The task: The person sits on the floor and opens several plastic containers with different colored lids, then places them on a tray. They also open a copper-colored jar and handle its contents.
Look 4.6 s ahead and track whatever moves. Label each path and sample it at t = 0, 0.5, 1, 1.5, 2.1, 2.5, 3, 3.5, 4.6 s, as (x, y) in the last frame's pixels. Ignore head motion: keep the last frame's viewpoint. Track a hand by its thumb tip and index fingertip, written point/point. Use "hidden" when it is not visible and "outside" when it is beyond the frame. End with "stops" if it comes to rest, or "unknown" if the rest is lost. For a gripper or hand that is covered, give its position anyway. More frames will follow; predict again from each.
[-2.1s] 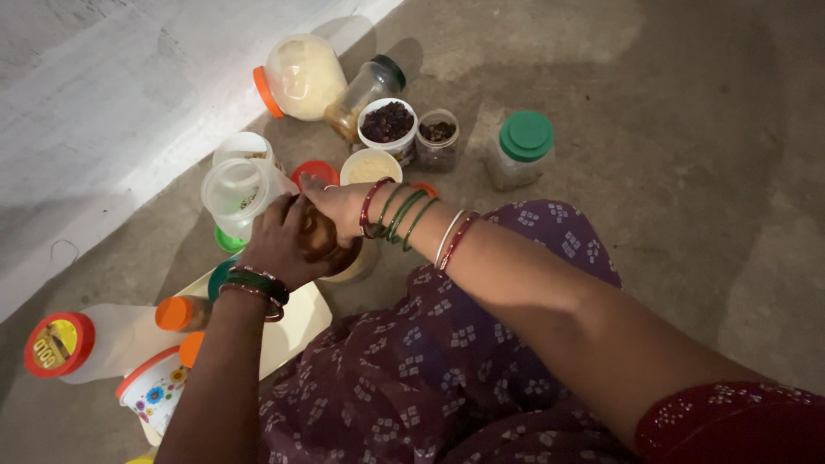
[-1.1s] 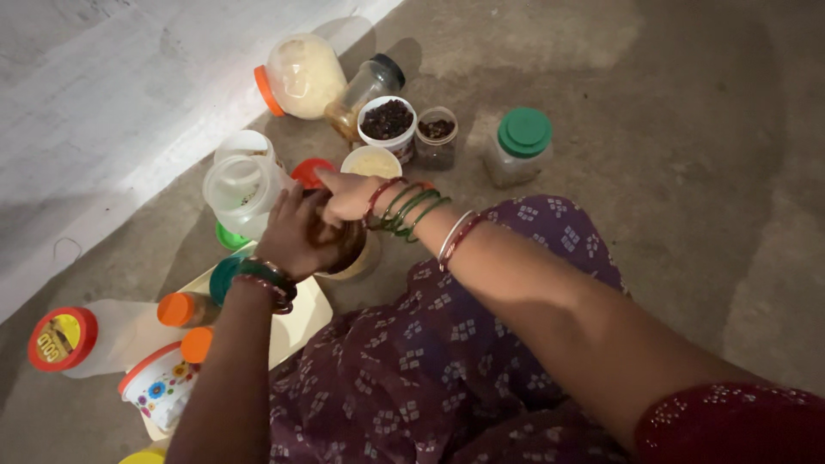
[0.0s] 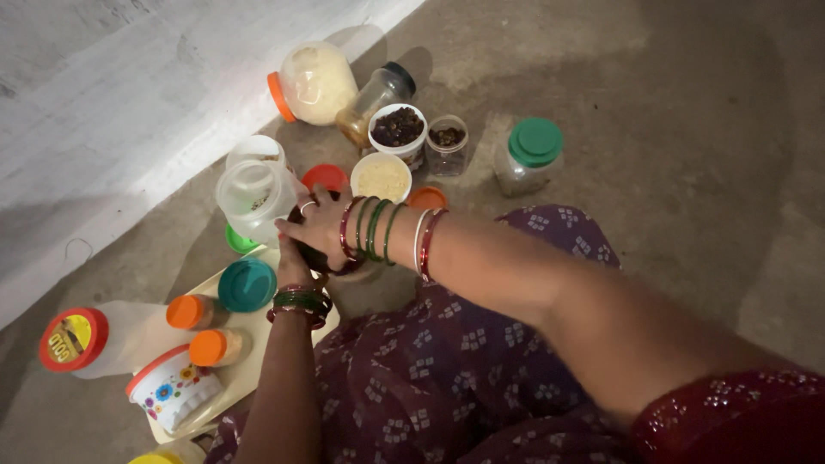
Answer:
copper-colored lid with knob: (322, 237) (325, 238) (338, 237) (333, 237) (303, 245) (286, 255) (289, 252) (288, 253) (290, 244)
clear jar of yellow lentils: (348, 263) (350, 259) (365, 260) (359, 259) (343, 249) (336, 247) (340, 241) (337, 243) (332, 241)
left hand: (277, 229)/(305, 219) (281, 234)/(307, 231) (358, 261)/(335, 196) (357, 256)/(336, 203) (318, 249)/(278, 209) (300, 257)/(269, 213) (299, 246)/(264, 213) (307, 263)/(271, 208) (314, 255)/(286, 207)
right hand: (337, 266)/(277, 217) (349, 265)/(291, 219) (372, 241)/(340, 183) (362, 251)/(335, 173) (338, 282)/(303, 193) (315, 264)/(285, 209) (318, 261)/(292, 204) (314, 250)/(288, 204) (315, 267)/(305, 199)

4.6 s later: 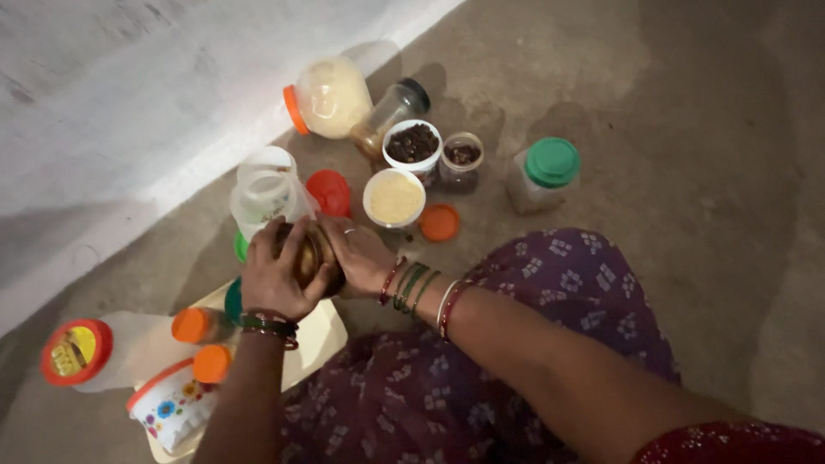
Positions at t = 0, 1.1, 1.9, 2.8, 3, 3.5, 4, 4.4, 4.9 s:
copper-colored lid with knob: (304, 256) (297, 273) (317, 270) (320, 274) (319, 275) (300, 255) (322, 254) (324, 249) (319, 243)
clear jar of yellow lentils: (346, 255) (350, 261) (362, 267) (364, 266) (363, 268) (354, 273) stops
left hand: (328, 269)/(303, 220) (302, 260)/(271, 236) (335, 305)/(316, 222) (316, 244)/(276, 259) (324, 264)/(267, 237) (295, 249)/(238, 223) (306, 261)/(286, 235) (299, 263)/(279, 245) (315, 250)/(287, 236)
right hand: (327, 279)/(321, 212) (329, 308)/(313, 225) (340, 312)/(309, 245) (347, 307)/(317, 244) (356, 302)/(331, 253) (322, 208)/(326, 215) (333, 217)/(323, 221) (347, 202)/(332, 212) (340, 194)/(347, 190)

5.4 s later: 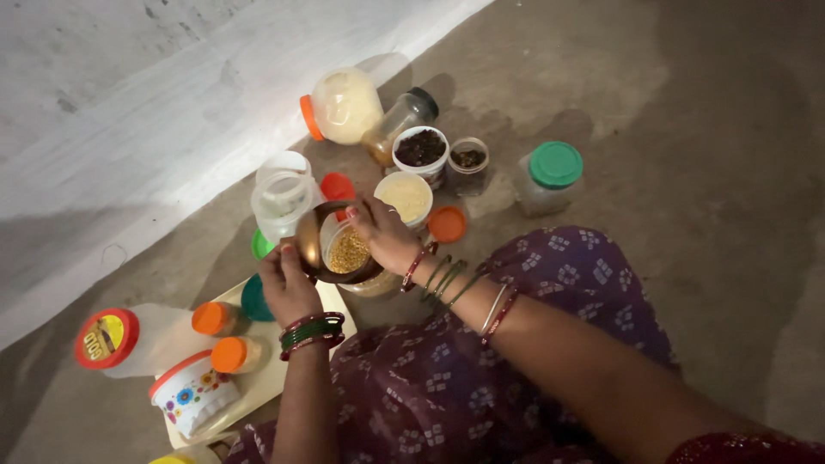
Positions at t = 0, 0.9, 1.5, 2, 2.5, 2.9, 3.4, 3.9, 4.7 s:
copper-colored lid with knob: (335, 242) (342, 235) (341, 237) (315, 239) (322, 234) (322, 234) (327, 234) (326, 234) (331, 244)
left hand: (285, 247)/(288, 246) (335, 243)/(311, 229) (312, 239)/(293, 223) (291, 243)/(289, 233) (332, 251)/(289, 227) (313, 252)/(280, 232) (310, 238)/(281, 226) (308, 238)/(278, 225) (311, 244)/(302, 239)
right hand: (351, 211)/(357, 203) (365, 208)/(368, 202) (354, 214)/(356, 212) (302, 223)/(321, 181) (315, 205)/(329, 189) (328, 220)/(312, 191) (323, 209)/(326, 191) (321, 207)/(323, 188) (328, 235)/(326, 207)

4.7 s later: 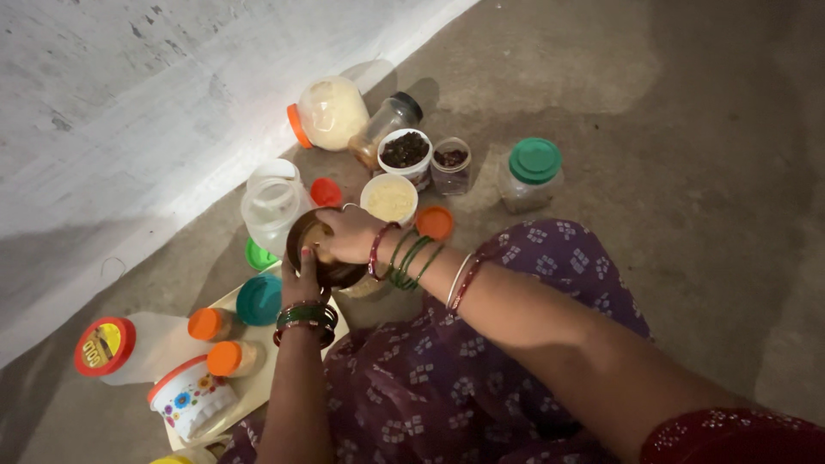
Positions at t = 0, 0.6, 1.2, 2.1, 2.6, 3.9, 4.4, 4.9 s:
copper-colored lid with knob: (325, 249) (336, 256) (331, 257) (336, 249) (334, 252) (337, 259) (342, 249) (340, 249)
left hand: (306, 250)/(298, 246) (324, 252)/(314, 251) (302, 244)/(318, 249) (346, 243)/(321, 217) (293, 247)/(285, 236) (316, 260)/(309, 244) (344, 270)/(321, 240) (328, 256)/(309, 233)
right hand: (321, 240)/(319, 213) (343, 275)/(322, 235) (339, 276)/(302, 217) (359, 271)/(318, 198) (347, 279)/(304, 223) (346, 286)/(304, 227) (350, 279)/(304, 228) (345, 279)/(309, 212)

